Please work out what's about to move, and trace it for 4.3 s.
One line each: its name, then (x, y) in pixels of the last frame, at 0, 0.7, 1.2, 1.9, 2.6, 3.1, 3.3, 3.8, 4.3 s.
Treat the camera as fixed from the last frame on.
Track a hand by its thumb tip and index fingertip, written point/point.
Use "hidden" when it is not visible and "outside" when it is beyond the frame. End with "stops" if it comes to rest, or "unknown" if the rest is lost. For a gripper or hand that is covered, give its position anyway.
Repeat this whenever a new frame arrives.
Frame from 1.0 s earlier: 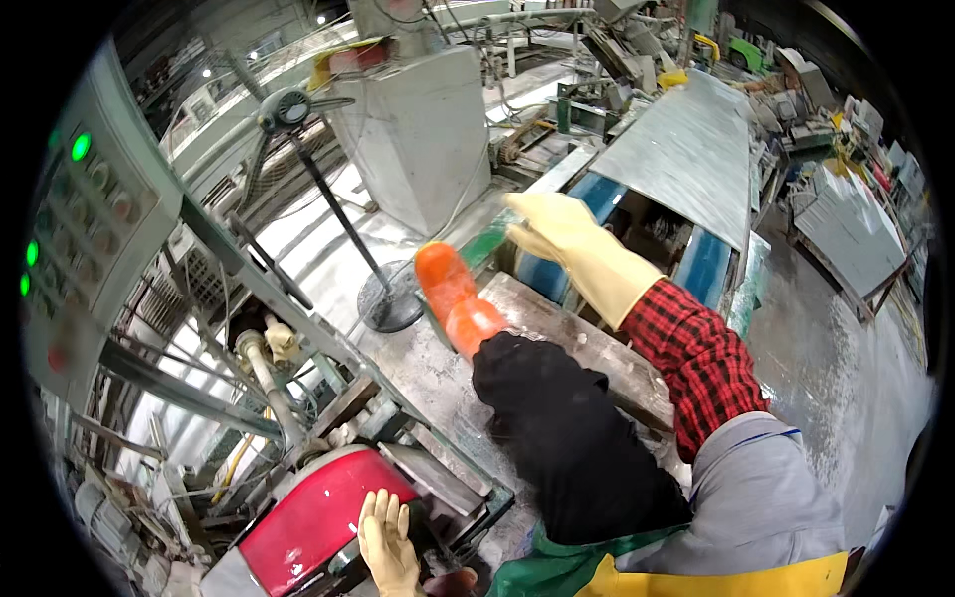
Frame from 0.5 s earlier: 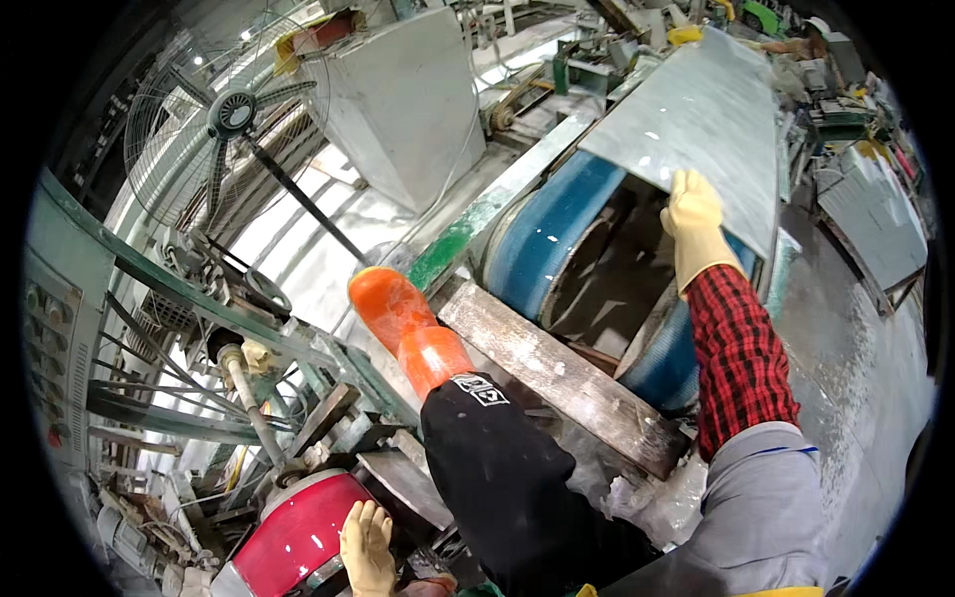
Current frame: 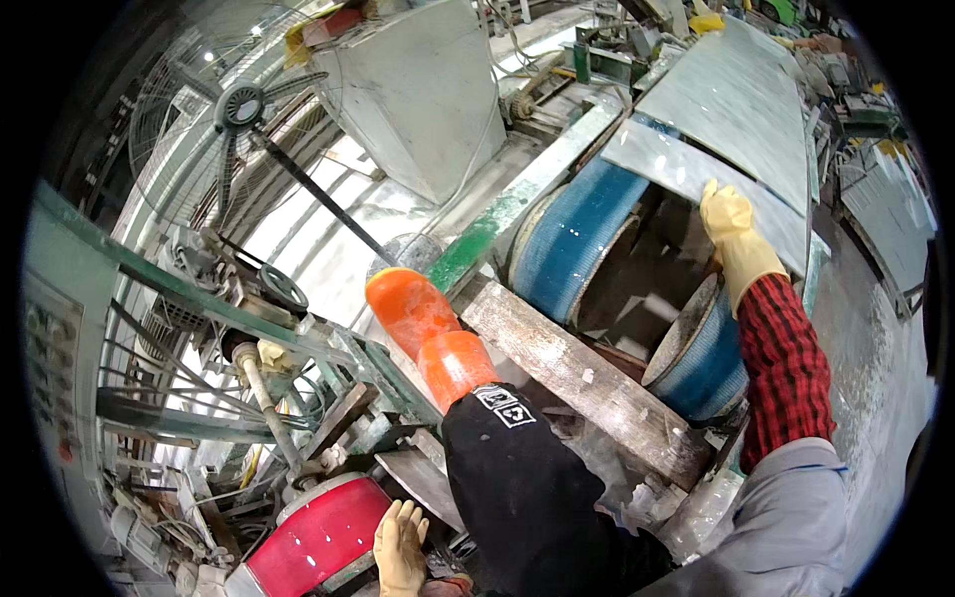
long gray-white marble tile: (710, 182) (696, 212) (289, 373) (273, 573) (299, 539) stops
left hand: (385, 519)/(395, 503) (386, 555)/(394, 533) (352, 559)/(359, 525) (280, 572)/(285, 552) (284, 579)/(281, 561) (335, 555)/(348, 532) (355, 544)/(369, 529) (354, 545)/(367, 540) (352, 539)/(366, 530)
right hand: (710, 194)/(719, 186) (723, 223)/(725, 208) (497, 260)/(477, 227) (311, 559)/(279, 553) (310, 451)/(348, 424) (328, 468)/(354, 438) (359, 481)/(354, 452) (334, 513)/(355, 478) (324, 519)/(364, 514)

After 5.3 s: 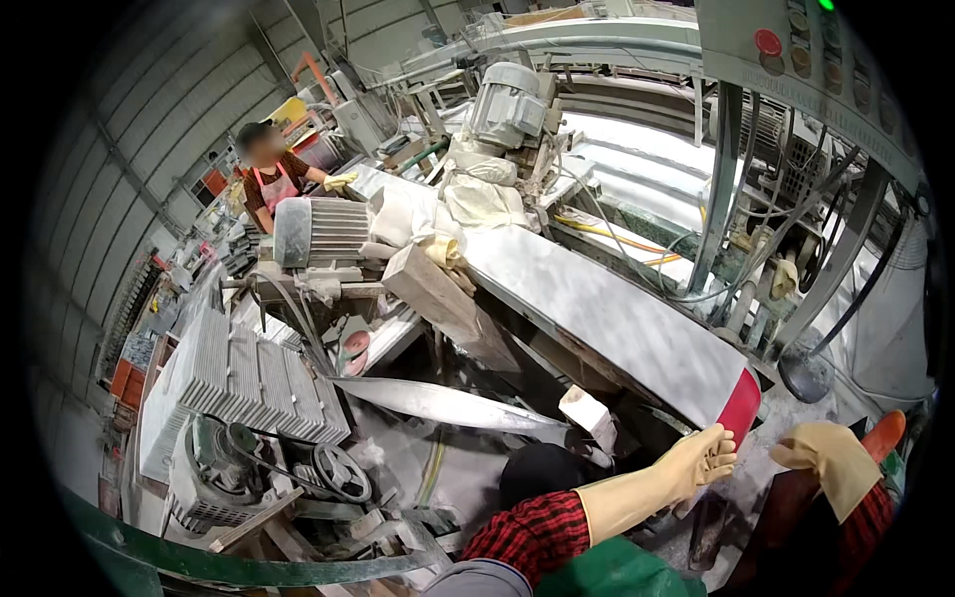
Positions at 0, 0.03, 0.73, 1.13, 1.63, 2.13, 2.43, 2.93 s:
left hand: (719, 426)/(727, 435) (719, 426)/(726, 435) (733, 423)/(740, 432) (745, 414)/(744, 416) (737, 410)/(737, 411) (735, 407)/(734, 406) (737, 417)/(736, 411) (724, 420)/(731, 418)
right hand: (775, 449)/(783, 460) (780, 454)/(787, 464) (780, 503)/(778, 501) (763, 482)/(764, 478) (756, 479)/(756, 474) (767, 489)/(768, 483) (791, 454)/(794, 441) (779, 466)/(780, 463)

